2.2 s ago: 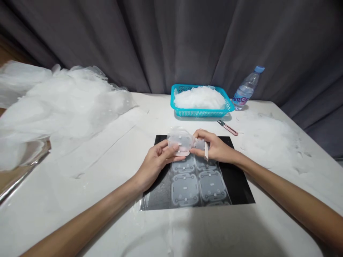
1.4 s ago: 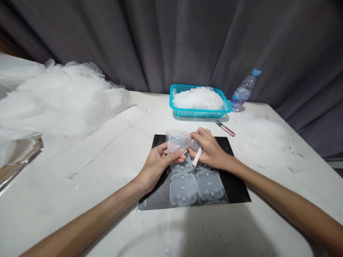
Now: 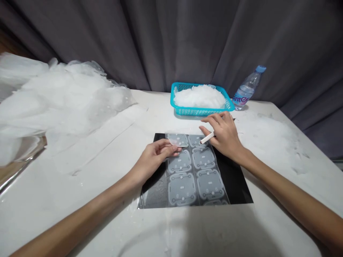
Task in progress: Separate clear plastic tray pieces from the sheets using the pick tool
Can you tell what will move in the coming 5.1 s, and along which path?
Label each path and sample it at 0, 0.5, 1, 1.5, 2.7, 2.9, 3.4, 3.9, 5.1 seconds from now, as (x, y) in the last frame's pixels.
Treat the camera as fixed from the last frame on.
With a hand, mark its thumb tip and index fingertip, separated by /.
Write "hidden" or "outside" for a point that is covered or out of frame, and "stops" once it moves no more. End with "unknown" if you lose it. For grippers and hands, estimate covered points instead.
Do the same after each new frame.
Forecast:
white pick tool: (207, 138) (205, 145) (224, 142) (210, 163) (207, 168) (211, 163) (210, 165) (207, 170) (226, 142)
clear plastic tray piece: (204, 159) (204, 159) (202, 152) hidden hidden hidden hidden hidden (198, 151)
clear plastic tray piece: (211, 184) (210, 183) (207, 176) (206, 179) (206, 179) (206, 179) (206, 179) (206, 179) (203, 170)
left hand: (180, 145)/(179, 148) (184, 173)/(187, 145) (182, 176)/(188, 154) (179, 172)/(186, 155) (181, 175)/(183, 154) (181, 175)/(184, 153) (181, 175)/(184, 154) (182, 175)/(181, 136) (179, 149)/(183, 156)
right hand: (201, 128)/(200, 124) (199, 137)/(198, 132) (213, 128)/(202, 131) (189, 166)/(187, 166) (190, 167)/(186, 171) (194, 165)/(192, 167) (192, 168)/(188, 170) (186, 160)/(179, 159) (213, 130)/(204, 134)

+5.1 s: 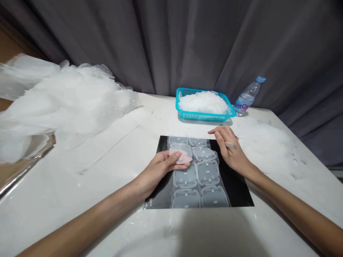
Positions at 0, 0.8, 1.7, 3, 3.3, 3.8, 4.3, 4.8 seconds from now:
white pick tool: (230, 146) (215, 139) (223, 147) (215, 148) (217, 146) (210, 163) (211, 163) (213, 137)
clear plastic tray piece: (204, 153) (202, 151) (207, 149) (205, 142) (202, 145) (199, 141) (201, 146) (198, 143)
clear plastic tray piece: (208, 172) (209, 171) (211, 176) (208, 166) (206, 168) (202, 163) (206, 168) (203, 165)
left hand: (186, 151)/(189, 158) (186, 151)/(183, 156) (192, 161)/(190, 159) (189, 152)/(188, 154) (184, 149)/(171, 158) (195, 157)/(192, 138) (194, 148)/(183, 145) (194, 140)/(189, 134)
right hand: (217, 134)/(209, 137) (203, 150)/(202, 153) (195, 160)/(199, 155) (204, 148)/(206, 148) (207, 146)/(211, 150) (205, 163)/(210, 157) (212, 173)/(213, 162) (207, 139)/(206, 143)

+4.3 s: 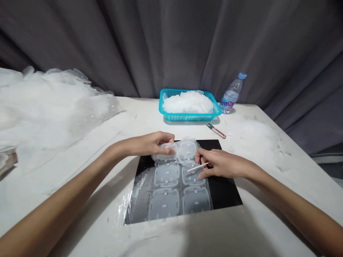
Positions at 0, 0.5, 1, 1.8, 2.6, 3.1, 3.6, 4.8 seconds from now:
white pick tool: (198, 167) (199, 140) (197, 137) (206, 139) (200, 136) (223, 143) (215, 153) (222, 149)
clear plastic tray piece: (193, 173) (189, 170) (189, 170) (191, 168) (192, 168) stops
left hand: (177, 154)/(166, 152) (177, 146)/(172, 140) (172, 151)/(166, 144) (172, 152)/(175, 153) (169, 144)/(176, 132) (193, 166)/(195, 149) (191, 163)/(192, 148) (192, 164)/(192, 146)
right hand: (199, 178)/(200, 166) (192, 143)/(193, 146) (193, 145)/(195, 143) (204, 139)/(198, 140) (202, 137)/(201, 135) (209, 144)/(203, 153) (198, 157)/(196, 157) (203, 153)/(202, 155)

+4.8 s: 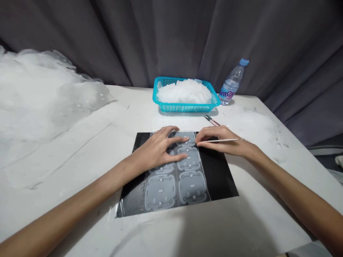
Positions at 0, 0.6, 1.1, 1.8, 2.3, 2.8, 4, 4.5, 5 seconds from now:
white pick tool: (219, 141) (212, 149) (211, 149) (214, 149) (213, 144) (219, 129) (189, 138) (187, 140) (198, 147)
clear plastic tray piece: (186, 138) (186, 138) (186, 138) (186, 138) (184, 137) (187, 124) (176, 147) (175, 155) (173, 150)
left hand: (187, 157)/(188, 139) (188, 157)/(187, 139) (188, 157)/(188, 139) (187, 157)/(188, 139) (189, 156)/(180, 122) (186, 142)/(174, 132) (179, 137)/(172, 144) (174, 151)/(173, 156) (174, 144)/(168, 144)
right hand: (199, 145)/(198, 147) (194, 150)/(190, 151) (194, 149)/(190, 151) (196, 150)/(193, 150) (193, 137)/(188, 139) (197, 122)/(193, 124) (179, 136)/(176, 138) (182, 130)/(178, 133) (186, 145)/(184, 143)

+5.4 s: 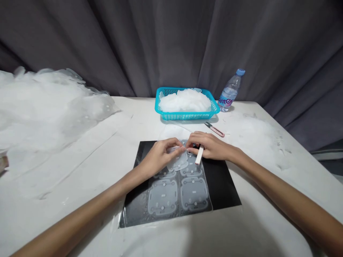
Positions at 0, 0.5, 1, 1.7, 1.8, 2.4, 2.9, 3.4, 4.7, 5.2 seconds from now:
white pick tool: (199, 154) (202, 142) (204, 156) (207, 133) (207, 125) (177, 84) (229, 161) (227, 169) (224, 174) (229, 173)
clear plastic tray piece: (177, 158) (176, 158) (177, 159) (185, 139) (184, 130) (177, 100) hidden hidden hidden hidden
clear plastic tray piece: (191, 167) (189, 165) (189, 165) (189, 165) (189, 165) (189, 165) (189, 165) (193, 160) stops
left hand: (186, 148)/(183, 152) (182, 154)/(181, 148) (184, 159)/(178, 149) (187, 182)/(186, 146) (187, 182)/(185, 149) (187, 182)/(186, 153) (187, 182)/(194, 155) (193, 182)/(197, 164) (196, 184)/(195, 161) (195, 184)/(196, 160)
right hand: (188, 151)/(189, 152) (202, 135)/(195, 135) (186, 156)/(186, 156) (191, 130)/(192, 131) (191, 121)/(193, 122) (176, 79)/(176, 89) (211, 156)/(205, 165) (205, 170)/(202, 171) (204, 174)/(200, 177) (208, 174)/(205, 175)

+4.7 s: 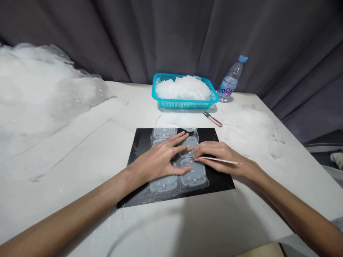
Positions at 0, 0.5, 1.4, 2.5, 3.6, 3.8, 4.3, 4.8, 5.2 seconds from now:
white pick tool: (219, 161) (224, 160) (224, 127) (194, 134) (204, 132) (204, 131) (203, 128) (203, 123) (199, 159)
clear plastic tray piece: (189, 148) (189, 148) (193, 126) (179, 154) (180, 142) (180, 141) (169, 98) hidden hidden
left hand: (191, 170)/(191, 149) (191, 170)/(192, 148) (192, 171)/(185, 125) (182, 147)/(177, 148) (173, 136)/(175, 128) (184, 162)/(178, 127) (165, 162)/(162, 128) (167, 173)/(170, 153) (167, 170)/(171, 154)
right hand: (200, 161)/(195, 163) (203, 160)/(200, 162) (205, 119)/(201, 122) (178, 141)/(183, 144) (187, 133)/(185, 130) (187, 132)/(185, 129) (176, 91)/(174, 91) (184, 110)/(175, 128) (175, 165)/(171, 166)

